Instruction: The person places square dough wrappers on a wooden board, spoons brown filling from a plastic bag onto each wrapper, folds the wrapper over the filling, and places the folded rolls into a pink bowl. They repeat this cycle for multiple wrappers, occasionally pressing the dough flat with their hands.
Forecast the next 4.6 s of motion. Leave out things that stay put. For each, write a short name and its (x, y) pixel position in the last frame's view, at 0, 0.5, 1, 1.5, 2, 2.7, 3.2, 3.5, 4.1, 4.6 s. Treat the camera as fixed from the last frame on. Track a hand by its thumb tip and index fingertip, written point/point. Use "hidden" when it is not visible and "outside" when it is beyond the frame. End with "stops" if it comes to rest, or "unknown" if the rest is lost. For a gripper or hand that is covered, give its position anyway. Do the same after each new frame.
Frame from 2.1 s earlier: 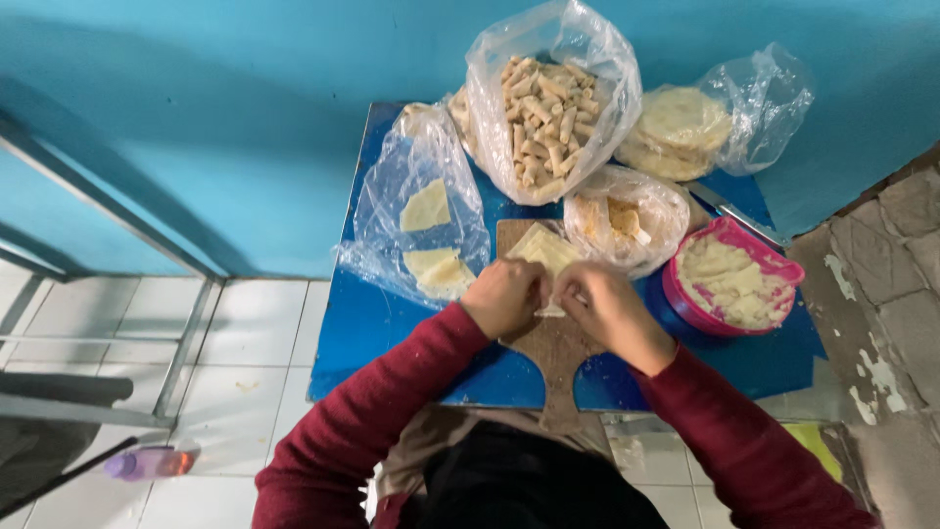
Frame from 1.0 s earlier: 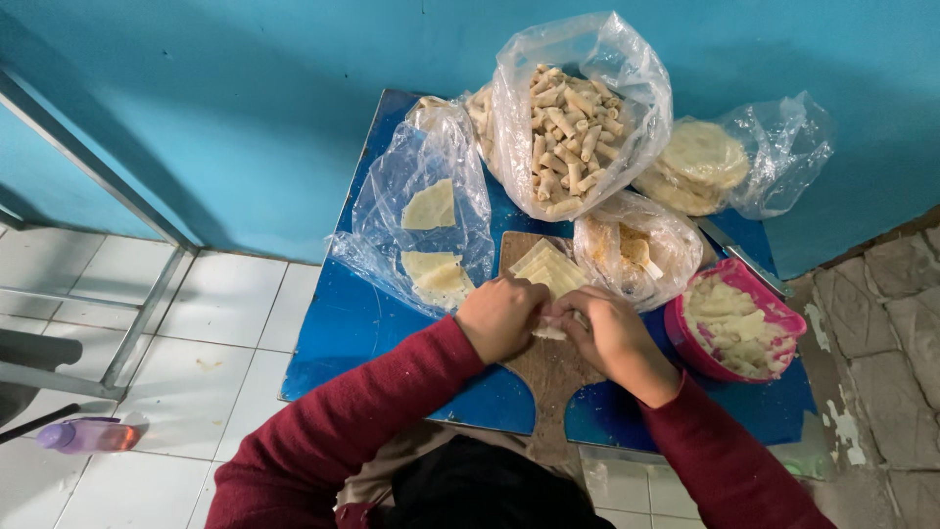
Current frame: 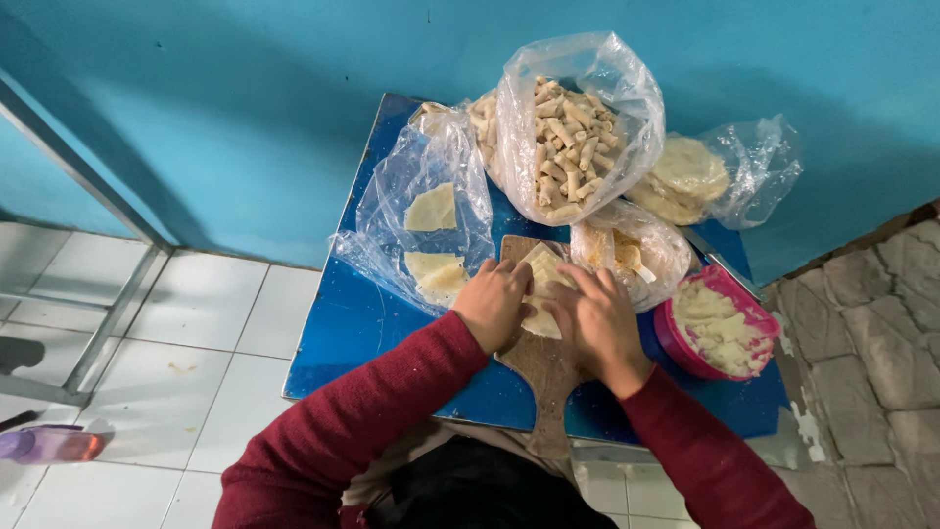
small white plastic spoon: (636, 264) (638, 266) (639, 267) (637, 245) (647, 263) (573, 314) (662, 262) (646, 260) stops
left hand: (533, 313)/(525, 292) (532, 314)/(523, 302) (536, 317)/(510, 302) (529, 317)/(513, 304) (527, 305)/(518, 301) (527, 304)/(530, 285) (543, 307)/(553, 293) (536, 302)/(545, 283) (541, 313)/(550, 288) (540, 316)/(544, 314)
right hand: (553, 302)/(556, 289) (580, 209)/(573, 206) (636, 293)/(653, 258) (650, 240)/(646, 236) (681, 279)/(671, 274) (614, 333)/(604, 316) (682, 273)/(684, 258) (608, 309)/(614, 293) (561, 321)/(577, 301) (570, 329)/(567, 306)

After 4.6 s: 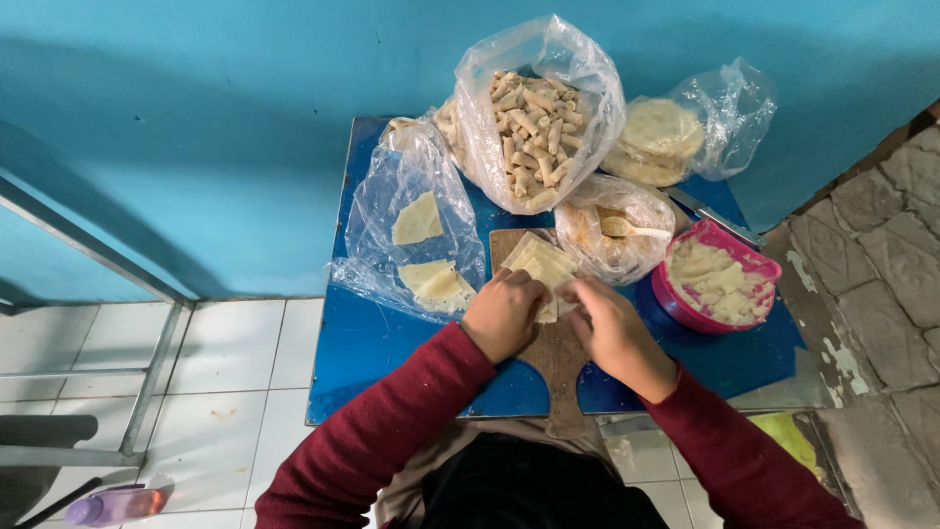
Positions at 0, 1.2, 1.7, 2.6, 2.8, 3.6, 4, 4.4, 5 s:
pale dough wrapper: (549, 285) (544, 278) (544, 276) (537, 261) (544, 252) hidden hidden hidden hidden
left hand: (539, 303)/(543, 300) (531, 290)/(530, 289) (529, 288)/(528, 284) (523, 282)/(512, 268) (523, 285)/(504, 270) (525, 284)/(509, 264) (533, 295)/(507, 286) (534, 298)/(509, 293) (532, 303)/(505, 291)
right hand: (569, 311)/(562, 289) (550, 289)/(548, 286) (543, 292)/(549, 286) (554, 279)/(544, 266) (542, 274)/(546, 258) (601, 203)/(609, 176) (633, 240)/(641, 225) (620, 205)/(619, 205) (672, 232)/(661, 226)

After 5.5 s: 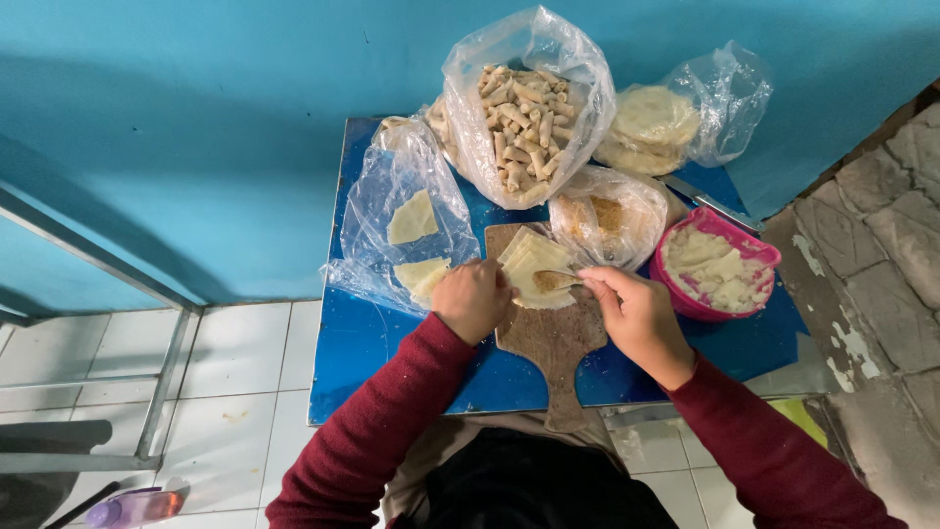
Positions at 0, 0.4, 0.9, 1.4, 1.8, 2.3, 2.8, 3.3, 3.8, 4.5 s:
small white plastic spoon: (564, 279) (567, 276) (611, 224) stops
pale dough wrapper: (539, 278) (539, 278) (539, 278) (545, 281) (543, 277) (541, 275) (538, 273) (537, 267) (537, 265) (536, 259)
left hand: (517, 290)/(498, 287) (507, 281)/(497, 282) (515, 285)/(506, 281) (526, 285)/(521, 270) (528, 290)/(533, 282) (527, 291)/(532, 288) (527, 289)/(530, 283) (527, 292)/(525, 284) (523, 271)/(526, 266) (523, 294)/(525, 273)
right hand: (591, 281)/(584, 272) (598, 275)/(588, 271) (613, 250)/(620, 227) (565, 303)/(571, 294) (558, 292)/(563, 277) (553, 309)/(553, 289) (551, 289)/(555, 289) (545, 291)/(547, 286) (544, 279)/(546, 275) (546, 270)/(545, 266)

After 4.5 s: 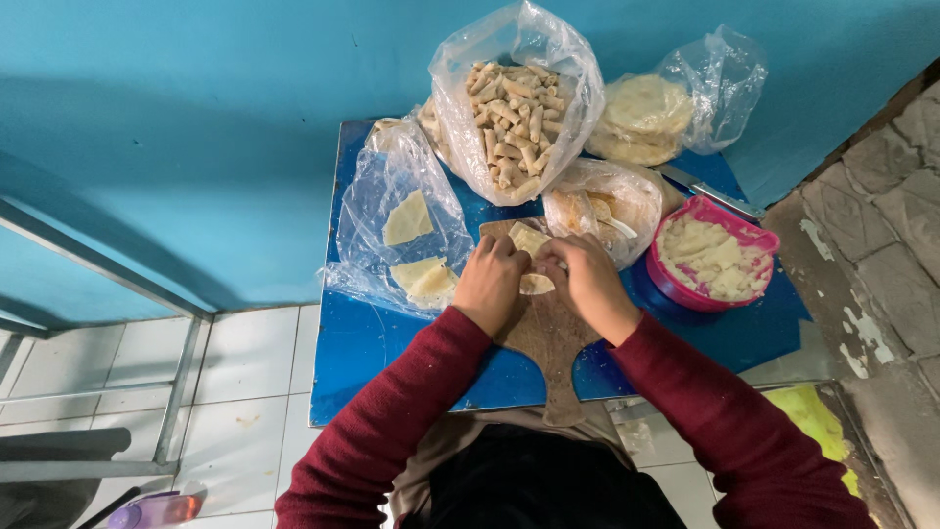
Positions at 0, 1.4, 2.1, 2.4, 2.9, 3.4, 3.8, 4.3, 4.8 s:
small white plastic spoon: (609, 217) (609, 217) (603, 210) (611, 211) (613, 206) (627, 224) (552, 290) (620, 220) (600, 228)
pale dough wrapper: (533, 254) (537, 223) hidden hidden hidden hidden hidden hidden hidden
pale dough wrapper: hidden (535, 262) (540, 262) (556, 257) (540, 288) (534, 287) (534, 287) (542, 288) (542, 291)
left hand: (522, 290)/(523, 269) (520, 255)/(502, 246) (520, 242)/(515, 212) (565, 240)/(554, 211) (512, 282)/(515, 252) (504, 301)/(495, 292) (508, 303)/(499, 296) (525, 299)/(521, 283) (527, 304)/(533, 285)
right hand: (543, 265)/(542, 262) (532, 228)/(535, 221) (605, 225)/(620, 206) (619, 232)/(622, 213) (630, 201)/(619, 198) (675, 227)/(659, 222) (606, 304)/(582, 290) (649, 240)/(635, 215) (557, 308)/(562, 302)

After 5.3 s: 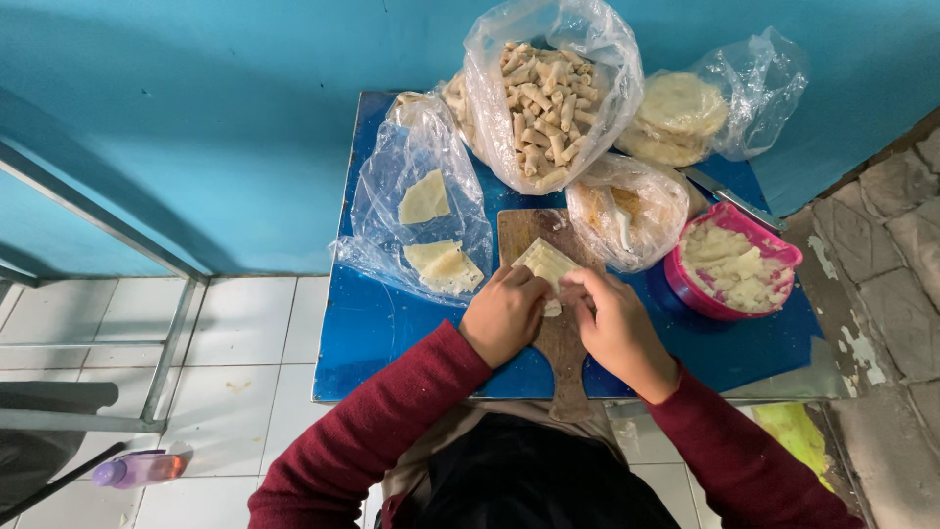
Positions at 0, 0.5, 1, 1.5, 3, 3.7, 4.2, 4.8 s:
pale dough wrapper: (551, 278) (549, 274) (548, 268) (548, 268) (544, 267) (545, 263) (543, 259) (548, 235)
left hand: (540, 301)/(547, 295) (543, 301)/(537, 293) (531, 297)/(535, 286) (535, 298)/(532, 286) (531, 284)/(528, 280) (528, 280)/(527, 275) (530, 273)/(528, 269) (529, 272)/(518, 254)
right hand: (573, 301)/(568, 280) (560, 308)/(563, 292) (559, 302)/(555, 289) (554, 303)/(554, 288) (548, 294)/(552, 283) (551, 277)/(552, 272) (557, 269)/(548, 264) (553, 238)/(555, 234)

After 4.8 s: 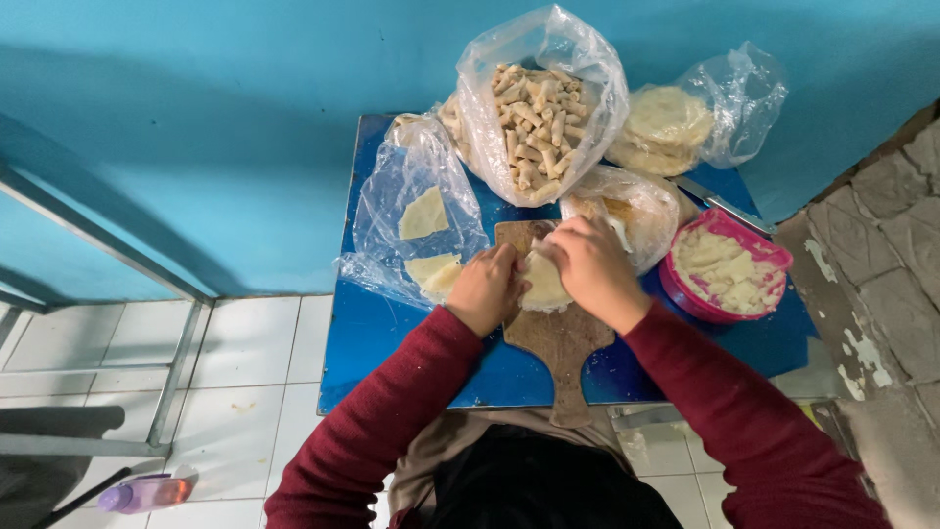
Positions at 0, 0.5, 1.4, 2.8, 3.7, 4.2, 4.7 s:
small white plastic spoon: (618, 231) (618, 231) (634, 217) (624, 245) (626, 230) stops
left hand: (526, 284)/(516, 266) (524, 281)/(521, 279) (524, 284)/(517, 277) (531, 284)/(531, 259) (535, 281)/(540, 264) (532, 298)/(543, 280) (535, 324)/(539, 300)
right hand: (549, 249)/(551, 246) (583, 151)/(585, 120) (656, 203)/(646, 203) (662, 250)/(650, 242) (571, 296)/(581, 292) (568, 290)/(561, 287) (564, 306)/(559, 301)

